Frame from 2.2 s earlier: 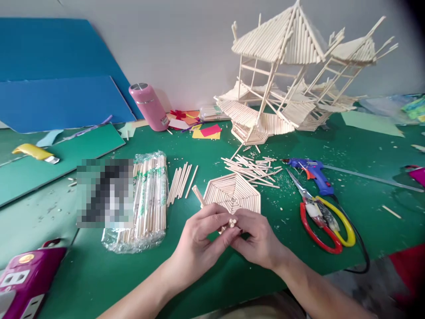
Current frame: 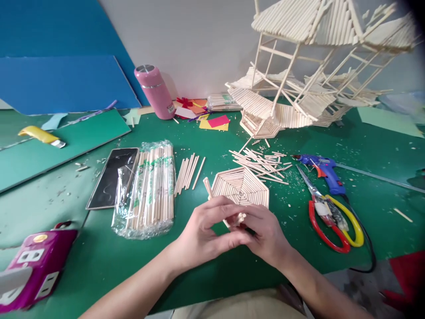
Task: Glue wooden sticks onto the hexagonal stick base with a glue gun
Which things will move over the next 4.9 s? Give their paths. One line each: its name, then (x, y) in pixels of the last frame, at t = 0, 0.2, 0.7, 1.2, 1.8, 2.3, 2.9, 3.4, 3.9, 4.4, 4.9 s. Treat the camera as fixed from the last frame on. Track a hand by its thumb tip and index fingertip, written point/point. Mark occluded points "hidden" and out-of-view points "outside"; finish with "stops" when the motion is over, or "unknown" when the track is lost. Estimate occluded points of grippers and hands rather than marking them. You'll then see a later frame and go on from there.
left hand: (247, 235)/(250, 214) (224, 215)/(235, 210) (224, 221)/(232, 220) (238, 229)/(245, 225) (236, 227)/(247, 217) (235, 227)/(246, 217) (236, 229)/(247, 219) (235, 228)/(246, 218) (236, 227)/(246, 219) (239, 231)/(247, 216) (220, 231)/(227, 213)
right hand: (234, 229)/(231, 227) (233, 229)/(232, 230) (234, 229)/(232, 231) (234, 229)/(234, 231) (234, 226)/(233, 227) (234, 227)/(232, 226) (234, 227)/(234, 227) (234, 227)/(233, 227) (234, 226)/(234, 227) (235, 227)/(232, 227) (266, 217)/(260, 203)

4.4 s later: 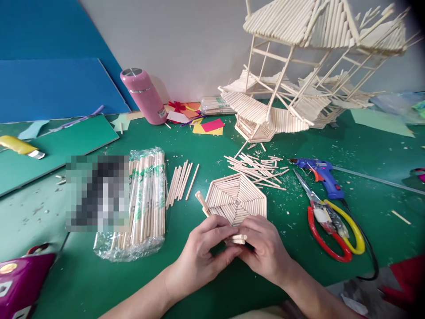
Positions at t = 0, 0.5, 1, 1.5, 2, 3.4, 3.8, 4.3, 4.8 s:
hexagonal wooden stick base with two upright posts: (236, 201) (236, 201) (231, 204) (218, 206) (217, 201) (214, 211) (215, 211) (216, 219) (216, 220)
left hand: (237, 249)/(245, 232) (216, 250)/(223, 230) (204, 240)/(205, 218) (159, 201)/(183, 197) (166, 185)/(185, 181) (190, 198)/(192, 190) (195, 204)/(193, 191) (195, 203)/(195, 187) (194, 197)/(201, 195)
right hand: (232, 243)/(230, 242) (265, 231)/(258, 216) (266, 234)/(265, 210) (255, 244)/(252, 218) (251, 253)/(242, 228) (233, 192)/(226, 192) (234, 193)/(229, 181) (235, 191)/(231, 183) (223, 183)/(219, 188)

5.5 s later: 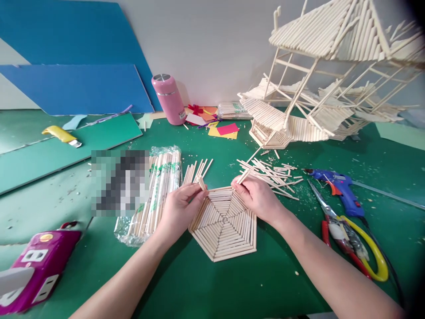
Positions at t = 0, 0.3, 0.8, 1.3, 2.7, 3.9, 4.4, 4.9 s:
hexagonal wooden stick base with two upright posts: (224, 218) (224, 218) (224, 218) (224, 219) (223, 219) (224, 220) (224, 220) (230, 233)
left hand: (206, 192)/(210, 194) (206, 192)/(209, 195) (206, 192)/(208, 195) (205, 192)/(208, 195) (205, 192)/(209, 195) (205, 190)/(207, 199) (206, 191)/(208, 198) (210, 202)/(212, 209)
right hand: (235, 184)/(232, 188) (235, 184)/(232, 188) (235, 184)/(232, 189) (236, 186)/(232, 189) (233, 185)/(234, 192) (233, 184)/(234, 192) (232, 184)/(234, 194) (238, 194)/(234, 201)

